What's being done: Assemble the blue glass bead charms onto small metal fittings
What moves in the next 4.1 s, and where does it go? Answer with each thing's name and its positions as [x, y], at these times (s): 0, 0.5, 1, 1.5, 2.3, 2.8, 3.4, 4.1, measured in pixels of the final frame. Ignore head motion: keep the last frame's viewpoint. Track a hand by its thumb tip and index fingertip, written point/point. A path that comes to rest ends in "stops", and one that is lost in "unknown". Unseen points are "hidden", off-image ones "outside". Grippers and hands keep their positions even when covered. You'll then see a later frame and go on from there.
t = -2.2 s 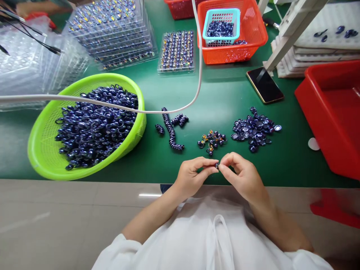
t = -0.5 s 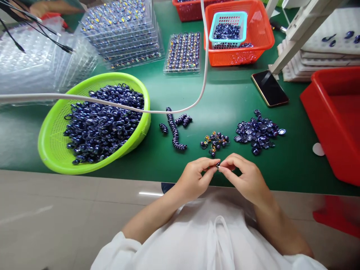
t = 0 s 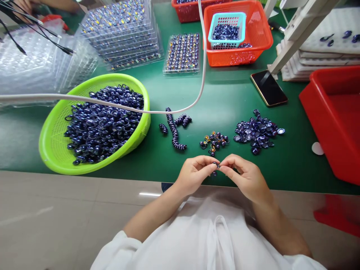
blue bead charm with metal ring: [215, 172] [215, 169] [219, 173] [222, 169] [219, 170] [218, 171] [221, 173] [224, 172]
blue bead half shell: [217, 164] [217, 162] [218, 163] [218, 163] [218, 164] [218, 166] [220, 167] [225, 165]
right hand: [221, 167]/[221, 170] [213, 176]/[217, 169] [224, 171]/[221, 170] [227, 169]/[222, 165] [225, 170]/[222, 168] [225, 170]/[221, 170] [225, 169]/[224, 170] [235, 164]/[233, 165]

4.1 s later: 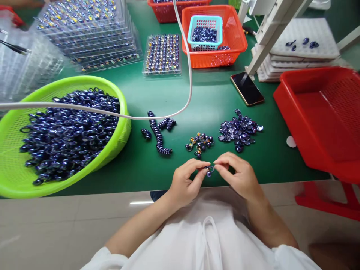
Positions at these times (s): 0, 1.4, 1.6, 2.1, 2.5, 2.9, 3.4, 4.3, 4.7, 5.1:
blue bead charm with metal ring: [209, 173] [206, 168] [206, 170] [195, 166] [196, 167] [199, 171] [200, 170] [203, 173] [203, 176] [204, 170]
blue bead half shell: [210, 167] [206, 162] [206, 164] [197, 161] hidden hidden hidden hidden hidden hidden
round blue bead cap: hidden [229, 158] [212, 164] [202, 163] [201, 164] [200, 165] [202, 165] [203, 166] [202, 170] [205, 165]
left hand: [205, 169]/[210, 167] [205, 165]/[208, 160] [207, 166]/[210, 161] [197, 164]/[199, 159] [198, 165]/[198, 158] [198, 168]/[201, 160] [198, 167]/[204, 159] [200, 171]/[206, 165] [199, 174]/[207, 169] [204, 174]/[206, 161]
right hand: [219, 164]/[217, 165] [231, 162]/[228, 158] [216, 167]/[216, 158] [210, 168]/[205, 165] [205, 169]/[202, 164] [204, 169]/[202, 166] [206, 168]/[204, 165] [204, 170]/[201, 163] [203, 171]/[199, 166] [208, 167]/[205, 165]

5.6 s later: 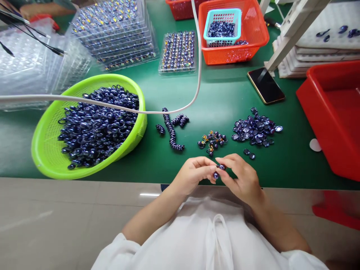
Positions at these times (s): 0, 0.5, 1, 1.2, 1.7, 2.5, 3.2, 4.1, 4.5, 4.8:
blue bead charm with metal ring: [216, 175] [218, 172] [216, 173] [205, 172] hidden hidden hidden hidden hidden hidden
blue bead charm with metal ring: [210, 151] [210, 151] [210, 151] [210, 151] [214, 159] [220, 169] [215, 169] stops
left hand: [218, 167]/[216, 169] [226, 182]/[227, 164] [222, 181]/[222, 168] [210, 180]/[210, 163] [111, 124]/[91, 112] [220, 172]/[220, 168] [217, 168]/[215, 167] [201, 161]/[203, 156] [183, 148]/[184, 148] [176, 151]/[180, 150]
right hand: [220, 169]/[216, 162] [220, 175]/[217, 174] [216, 176]/[213, 176] [209, 176]/[202, 172] [212, 152]/[206, 150] [225, 166]/[224, 165] [221, 173]/[216, 169] [224, 167]/[223, 168] [222, 169]/[221, 170] [222, 169]/[221, 171]

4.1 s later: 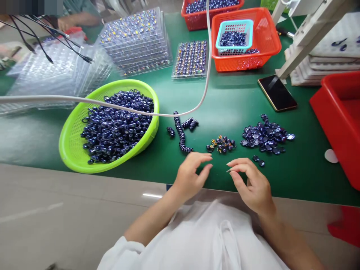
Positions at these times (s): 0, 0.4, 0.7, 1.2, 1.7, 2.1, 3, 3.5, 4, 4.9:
blue bead charm with metal ring: [229, 171] [225, 172] [226, 172] [226, 173] [226, 174] [226, 175] [225, 173] [224, 175] [227, 175] [224, 178]
blue bead half shell: hidden hidden hidden [196, 153] [199, 150] [202, 153] [203, 158] [204, 153] [205, 148] [223, 162]
left hand: [210, 164]/[212, 160] [191, 151]/[193, 151] [185, 153]/[188, 153] [196, 153]/[196, 155] [198, 151]/[199, 153] [202, 153]/[201, 155] [204, 157]/[202, 160] [208, 153]/[204, 158] [205, 149]/[203, 152] [223, 162]/[222, 161]
right hand: [233, 173]/[231, 173] [231, 174]/[229, 175] [231, 174]/[230, 175] [231, 174]/[229, 177] [231, 175]/[229, 176] [231, 175]/[229, 177] [231, 174]/[228, 176] [230, 175]/[228, 176] [233, 176]/[230, 177] [229, 181]/[227, 180]

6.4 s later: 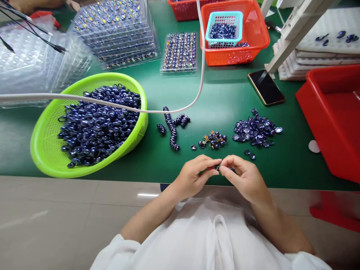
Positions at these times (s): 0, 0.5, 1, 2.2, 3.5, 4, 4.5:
left hand: [217, 172]/[224, 162] [218, 172]/[220, 168] [218, 166]/[217, 165] [218, 166]/[221, 161] stops
right hand: [221, 167]/[221, 170] [219, 168]/[223, 172] [217, 164]/[219, 167] [224, 164]/[224, 167] [226, 172]/[221, 170] [226, 169]/[220, 166] [226, 169]/[220, 165]

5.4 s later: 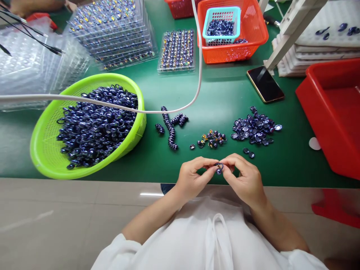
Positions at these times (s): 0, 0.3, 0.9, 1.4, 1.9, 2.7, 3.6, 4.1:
blue bead charm with metal ring: [219, 171] [220, 170] [219, 165] [215, 165] [212, 165] [221, 167] [216, 167] [215, 175]
round blue bead cap: [246, 151] [246, 151] [246, 150] [221, 161] [215, 162] [218, 161] [217, 162] [220, 166]
left hand: [217, 168]/[219, 164] [218, 168]/[221, 166] [217, 162]/[218, 159] [216, 160]/[214, 157] [216, 161]/[214, 156] [216, 167]/[219, 160] [220, 171]/[217, 164] [216, 167]/[214, 171]
right hand: [223, 166]/[220, 167] [223, 165]/[221, 168] [248, 151]/[246, 150] [223, 166]/[222, 161] [220, 166]/[218, 162] [220, 164]/[217, 158] [222, 165]/[217, 161] [220, 169]/[215, 162]

